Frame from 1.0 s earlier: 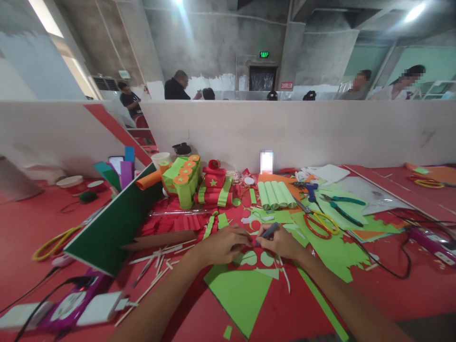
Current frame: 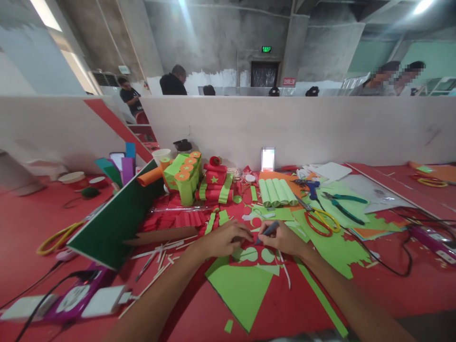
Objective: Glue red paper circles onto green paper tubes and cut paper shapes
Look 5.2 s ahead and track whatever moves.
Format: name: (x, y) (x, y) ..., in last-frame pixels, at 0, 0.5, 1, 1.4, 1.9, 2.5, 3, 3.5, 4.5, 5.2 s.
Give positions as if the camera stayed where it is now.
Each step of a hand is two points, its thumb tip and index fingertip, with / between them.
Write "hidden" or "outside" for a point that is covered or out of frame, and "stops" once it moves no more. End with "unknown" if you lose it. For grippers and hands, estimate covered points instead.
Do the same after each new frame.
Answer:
dark blue pen: (269, 231) (267, 232) (266, 235) (265, 238) (265, 238) (263, 236) (274, 231) (269, 232) (257, 223) (258, 221)
left hand: (239, 243)/(254, 245) (239, 244)/(255, 245) (239, 243)/(254, 245) (237, 242)/(253, 244) (234, 243)/(249, 243) (234, 242)/(247, 236) (234, 243)/(248, 238) (246, 249)/(249, 249) (273, 266)/(261, 251) (270, 262)/(258, 250)
right hand: (259, 239)/(263, 241) (258, 240)/(260, 242) (257, 243)/(256, 243) (259, 245)/(254, 244) (258, 246)/(253, 244) (257, 244)/(252, 240) (264, 234)/(263, 237) (259, 232)/(257, 236) (251, 231)/(251, 232) (252, 229)/(251, 230)

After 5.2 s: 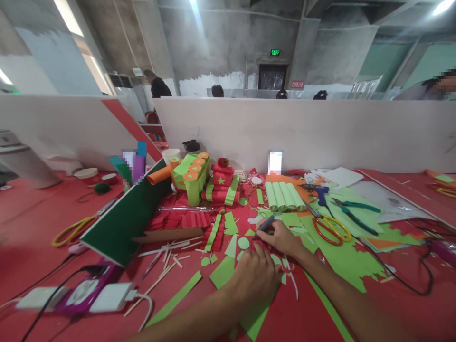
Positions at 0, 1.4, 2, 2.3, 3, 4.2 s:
dark blue pen: (265, 225) (269, 222) (270, 223) (271, 221) (282, 238) (287, 225)
left hand: (277, 269)/(264, 256) (258, 252)/(256, 255) (256, 250)/(257, 254) (255, 249)/(257, 252) (253, 246)/(256, 242) (239, 216)/(244, 214)
right hand: (259, 233)/(258, 234) (263, 230)/(263, 231) (265, 232)/(266, 233) (265, 232)/(267, 233) (274, 248)/(270, 238) (293, 224)/(277, 222)

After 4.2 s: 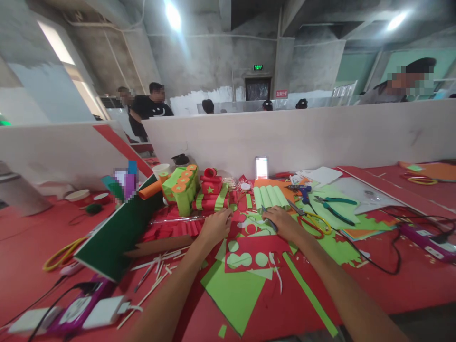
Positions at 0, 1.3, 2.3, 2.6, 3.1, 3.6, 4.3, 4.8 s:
dark blue pen: (271, 224) (265, 220) (265, 215) (264, 214) (261, 221) (251, 222) stops
red paper sheet with circular holes: (253, 250) (253, 250) (253, 250) (253, 250) (253, 249) (256, 243) (230, 204) (220, 205)
scissors with red and yellow handles: (309, 219) (309, 219) (309, 219) (309, 219) (309, 219) (303, 217) (307, 201) (270, 221)
left hand: (227, 221)/(232, 219) (249, 227)/(251, 227) (249, 221)/(246, 223) (249, 220)/(245, 222) (244, 246)/(245, 236) (244, 243)/(239, 245) (239, 213)/(235, 216) (235, 207)/(237, 218)
right hand: (278, 224)/(263, 223) (255, 224)/(255, 218) (258, 216)/(258, 218) (258, 215)/(257, 216) (263, 225)/(252, 218) (303, 215)/(301, 211) (307, 205)/(308, 196) (272, 220)/(261, 213)

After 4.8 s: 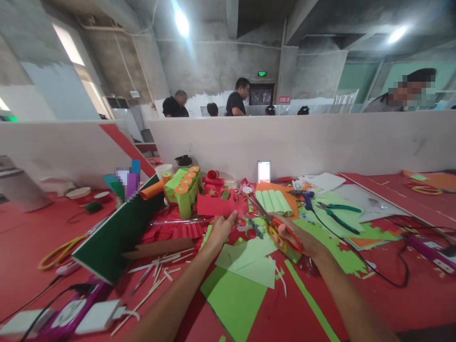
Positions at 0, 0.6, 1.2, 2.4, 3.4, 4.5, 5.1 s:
red paper sheet with circular holes: (222, 208) (216, 211) (215, 211) (214, 213) (215, 214) (215, 211) (216, 209)
scissors with red and yellow handles: (274, 226) (258, 240) (254, 237) (253, 239) (253, 240) (257, 235) (259, 236)
right hand: (276, 225)/(263, 218) (257, 232)/(244, 236) (249, 232)/(245, 234) (250, 231)/(244, 234) (248, 231)/(244, 232) (249, 231)/(247, 228) (250, 232)/(249, 232)

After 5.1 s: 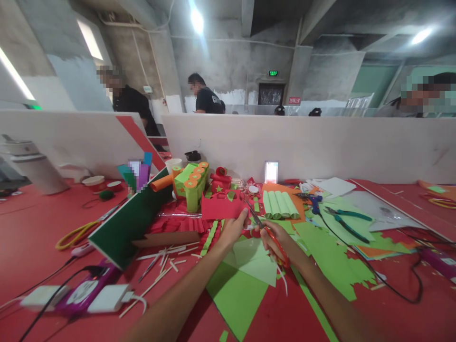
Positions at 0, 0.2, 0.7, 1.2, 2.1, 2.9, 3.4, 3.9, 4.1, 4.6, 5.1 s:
red paper sheet with circular holes: (224, 206) (226, 206) (228, 204) (228, 202) (231, 201) (232, 200) (238, 197) (240, 196) (240, 197) (241, 197) (244, 198)
left hand: (247, 208)/(246, 227) (247, 209)/(243, 228) (249, 212)/(240, 228) (250, 212)/(240, 228) (250, 211)/(242, 226) (251, 213)/(244, 225) (253, 211)/(248, 218) stops

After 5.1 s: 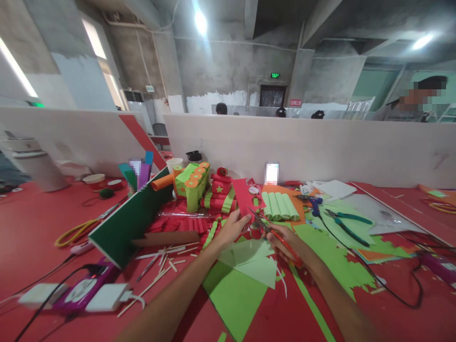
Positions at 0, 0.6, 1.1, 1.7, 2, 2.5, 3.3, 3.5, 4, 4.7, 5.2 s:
red paper sheet with circular holes: (244, 199) (247, 199) (250, 199) (249, 198) (254, 196) (259, 198) (264, 201) (264, 201) (262, 201) (262, 202) (267, 207)
left hand: (255, 215)/(250, 220) (254, 215)/(248, 222) (255, 218)/(250, 224) (254, 216)/(250, 220) (252, 213)/(248, 216) stops

